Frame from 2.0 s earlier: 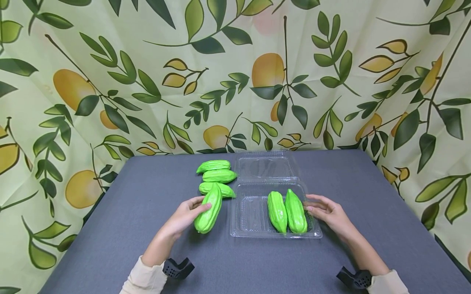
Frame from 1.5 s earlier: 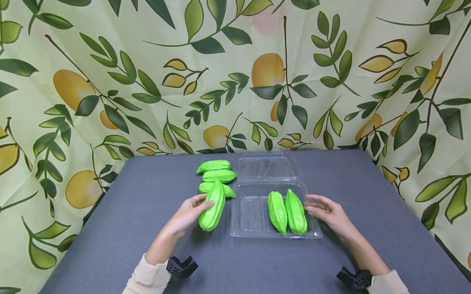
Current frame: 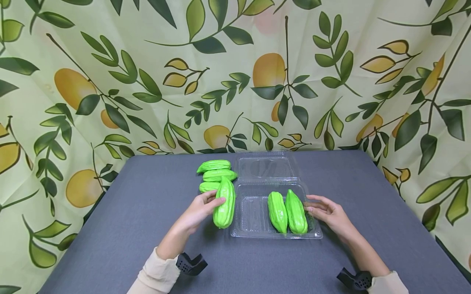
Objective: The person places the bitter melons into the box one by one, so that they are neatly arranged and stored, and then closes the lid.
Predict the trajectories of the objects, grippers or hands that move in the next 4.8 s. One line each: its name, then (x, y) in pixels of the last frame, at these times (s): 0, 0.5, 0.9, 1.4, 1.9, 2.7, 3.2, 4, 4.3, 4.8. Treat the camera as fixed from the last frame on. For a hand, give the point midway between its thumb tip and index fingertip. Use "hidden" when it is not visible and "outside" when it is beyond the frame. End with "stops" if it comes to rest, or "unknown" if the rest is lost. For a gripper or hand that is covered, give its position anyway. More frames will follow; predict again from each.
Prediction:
green bitter melon: (224, 203) (229, 203) (233, 202) (239, 203) (250, 203) (261, 205) (262, 207) (260, 210) stops
left hand: (225, 196) (229, 196) (233, 195) (237, 196) (248, 197) (262, 200) (265, 203) (263, 204) stops

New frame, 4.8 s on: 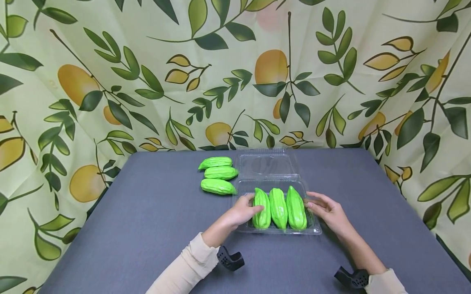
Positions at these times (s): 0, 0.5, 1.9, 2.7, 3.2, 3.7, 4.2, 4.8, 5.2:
left hand: (263, 203) (258, 201) (232, 185) (222, 184) (216, 183) (213, 183) (213, 183) (218, 187) (220, 188)

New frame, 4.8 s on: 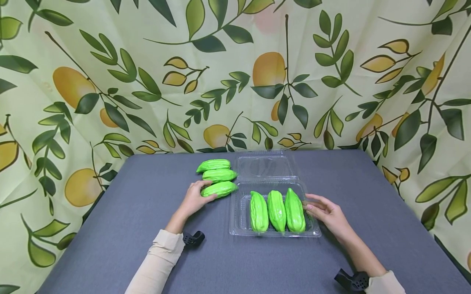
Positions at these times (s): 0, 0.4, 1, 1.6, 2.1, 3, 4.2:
green bitter melon: (219, 189) (219, 190) (218, 190) (213, 192) (212, 195) (213, 196) (227, 198)
left hand: (216, 190) (218, 190) (217, 191) (212, 194) (211, 194) (213, 197) (225, 201)

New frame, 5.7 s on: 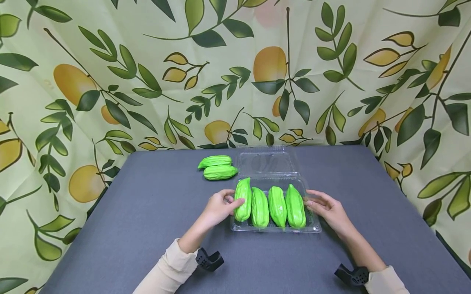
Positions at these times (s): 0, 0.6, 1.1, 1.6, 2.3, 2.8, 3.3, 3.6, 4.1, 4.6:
left hand: (241, 197) (244, 198) (245, 199) (248, 201) (231, 196) (221, 190) (218, 183) (218, 178) (216, 172) (219, 171)

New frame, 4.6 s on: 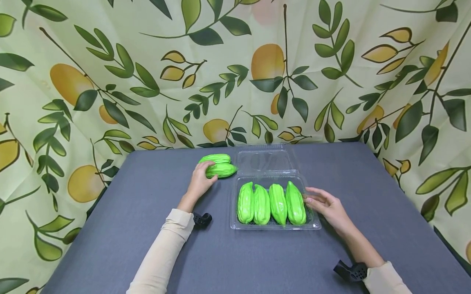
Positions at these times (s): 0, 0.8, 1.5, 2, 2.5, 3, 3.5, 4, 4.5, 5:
green bitter melon: (220, 171) (222, 173) (222, 174) (220, 175) (217, 176) (215, 179) stops
left hand: (218, 170) (223, 175) (221, 175) (220, 175) (217, 177) (215, 178) (213, 178) (212, 178) (214, 180) (216, 182)

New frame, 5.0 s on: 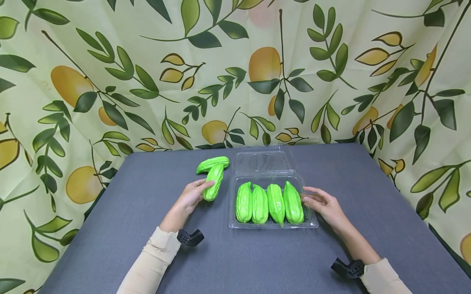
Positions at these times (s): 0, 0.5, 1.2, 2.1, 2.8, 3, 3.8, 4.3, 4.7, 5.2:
green bitter melon: (213, 182) (215, 183) (217, 183) (227, 184) (232, 184) (234, 184) (246, 186) (253, 187) (257, 186) (263, 187)
left hand: (214, 182) (216, 183) (219, 184) (227, 185) (234, 185) (236, 186) (249, 188) (256, 188) (260, 187) (267, 187)

